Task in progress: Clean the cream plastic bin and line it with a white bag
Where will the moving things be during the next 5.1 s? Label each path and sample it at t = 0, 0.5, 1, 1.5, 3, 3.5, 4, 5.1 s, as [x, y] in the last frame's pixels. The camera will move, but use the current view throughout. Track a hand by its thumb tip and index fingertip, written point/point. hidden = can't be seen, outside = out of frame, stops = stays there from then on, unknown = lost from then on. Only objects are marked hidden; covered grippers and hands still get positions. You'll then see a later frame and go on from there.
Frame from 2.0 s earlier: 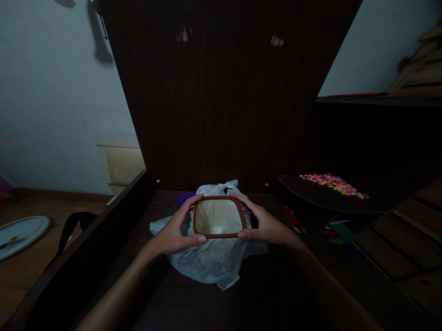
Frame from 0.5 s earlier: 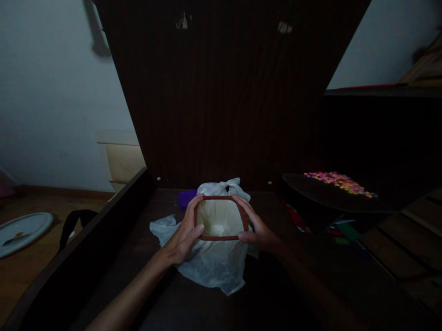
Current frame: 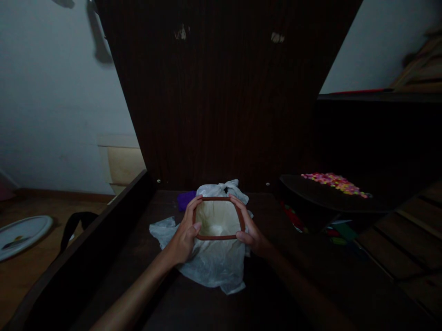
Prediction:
cream plastic bin: [219, 225] [219, 226] [219, 231] [218, 234] [215, 235] [219, 239] [220, 243] [233, 242]
brown bin rim: [219, 218] [220, 218] [219, 217] [218, 216] [215, 222] [219, 228] [221, 232] [234, 228]
white plastic liner bag: [214, 254] [214, 254] [216, 247] [215, 242] [214, 243] [218, 246] [220, 250] [233, 250]
left hand: [198, 222]/[202, 201] [197, 222]/[196, 199] [219, 259]/[200, 231] [183, 250]/[193, 218] unknown
right hand: [237, 237]/[230, 200] [237, 238]/[230, 199] [233, 258]/[233, 195] [241, 227]/[232, 199] [229, 221]/[223, 210] [228, 239]/[222, 197] [230, 227]/[228, 226] [237, 240]/[228, 217]

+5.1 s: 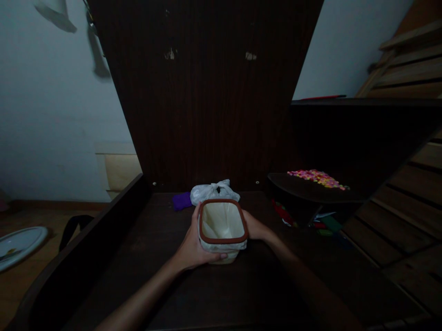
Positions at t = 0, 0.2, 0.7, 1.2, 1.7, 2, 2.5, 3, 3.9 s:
cream plastic bin: [222, 234] [224, 232] [226, 231] [228, 228] [245, 213] [246, 204] [245, 195] stops
brown bin rim: [223, 221] [224, 219] [226, 219] [228, 217] [246, 201] [247, 194] [246, 184] stops
white plastic liner bag: [222, 240] [224, 238] [227, 238] [229, 236] [246, 219] [247, 209] [246, 199] stops
left hand: [226, 258]/[199, 201] [227, 255]/[202, 200] [229, 254]/[204, 201] [230, 250]/[207, 200] [247, 232]/[226, 187] [248, 221]/[230, 181] [248, 208]/[230, 175] [217, 188]/[209, 171] [199, 242]/[205, 224]
right hand: [226, 231]/[218, 211] [229, 229]/[220, 209] [247, 205]/[232, 193] [244, 204]/[234, 195] [258, 191]/[248, 186] [260, 181]/[248, 180] [257, 173]/[250, 174] [282, 169]/[273, 165] [210, 243]/[205, 226]

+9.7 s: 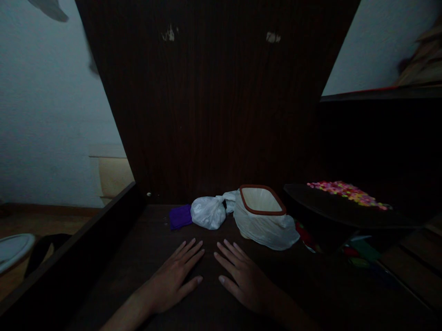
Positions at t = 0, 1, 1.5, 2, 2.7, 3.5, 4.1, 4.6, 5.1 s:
cream plastic bin: [260, 213] [260, 213] [260, 213] [260, 213] [256, 214] [234, 237] [202, 254] stops
brown bin rim: [262, 200] [262, 200] [262, 200] [262, 200] [258, 199] [235, 217] [201, 247] stops
white plastic liner bag: [264, 225] [264, 225] [264, 225] [264, 225] [254, 225] [236, 254] [199, 258] [216, 281] [217, 284]

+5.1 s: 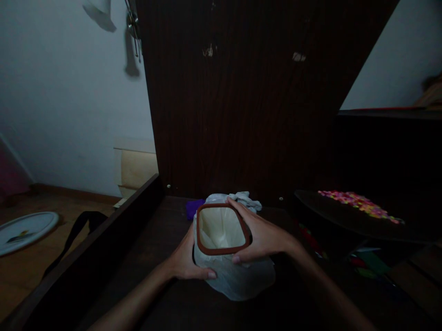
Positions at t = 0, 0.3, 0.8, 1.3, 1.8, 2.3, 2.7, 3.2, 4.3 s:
brown bin rim: [224, 229] [223, 229] [222, 230] [223, 231] [223, 231] [223, 228] [224, 223] [224, 221] [285, 253]
left hand: [215, 279]/[204, 214] [219, 277]/[202, 211] [218, 276]/[204, 214] [217, 278]/[205, 214] [217, 279]/[205, 214] [218, 279]/[215, 223] [218, 279]/[216, 223] [218, 280]/[216, 228] unknown
right hand: [235, 265]/[226, 200] [232, 266]/[224, 200] [230, 266]/[223, 211] [231, 267]/[224, 214] [229, 268]/[224, 214] [228, 262]/[225, 213] [231, 250]/[229, 214] [233, 239]/[232, 212] [291, 278]/[284, 240]

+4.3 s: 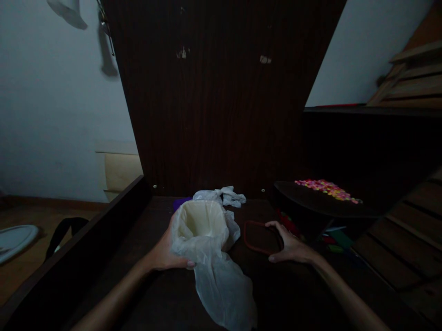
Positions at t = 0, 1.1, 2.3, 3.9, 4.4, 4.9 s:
white plastic liner bag: hidden [207, 256] [194, 239] [202, 190] [205, 186] [222, 171]
right hand: [269, 259]/[264, 227] [231, 260]/[227, 219] [224, 253]/[221, 257] [215, 164]/[207, 169] [202, 200]/[205, 178] unknown

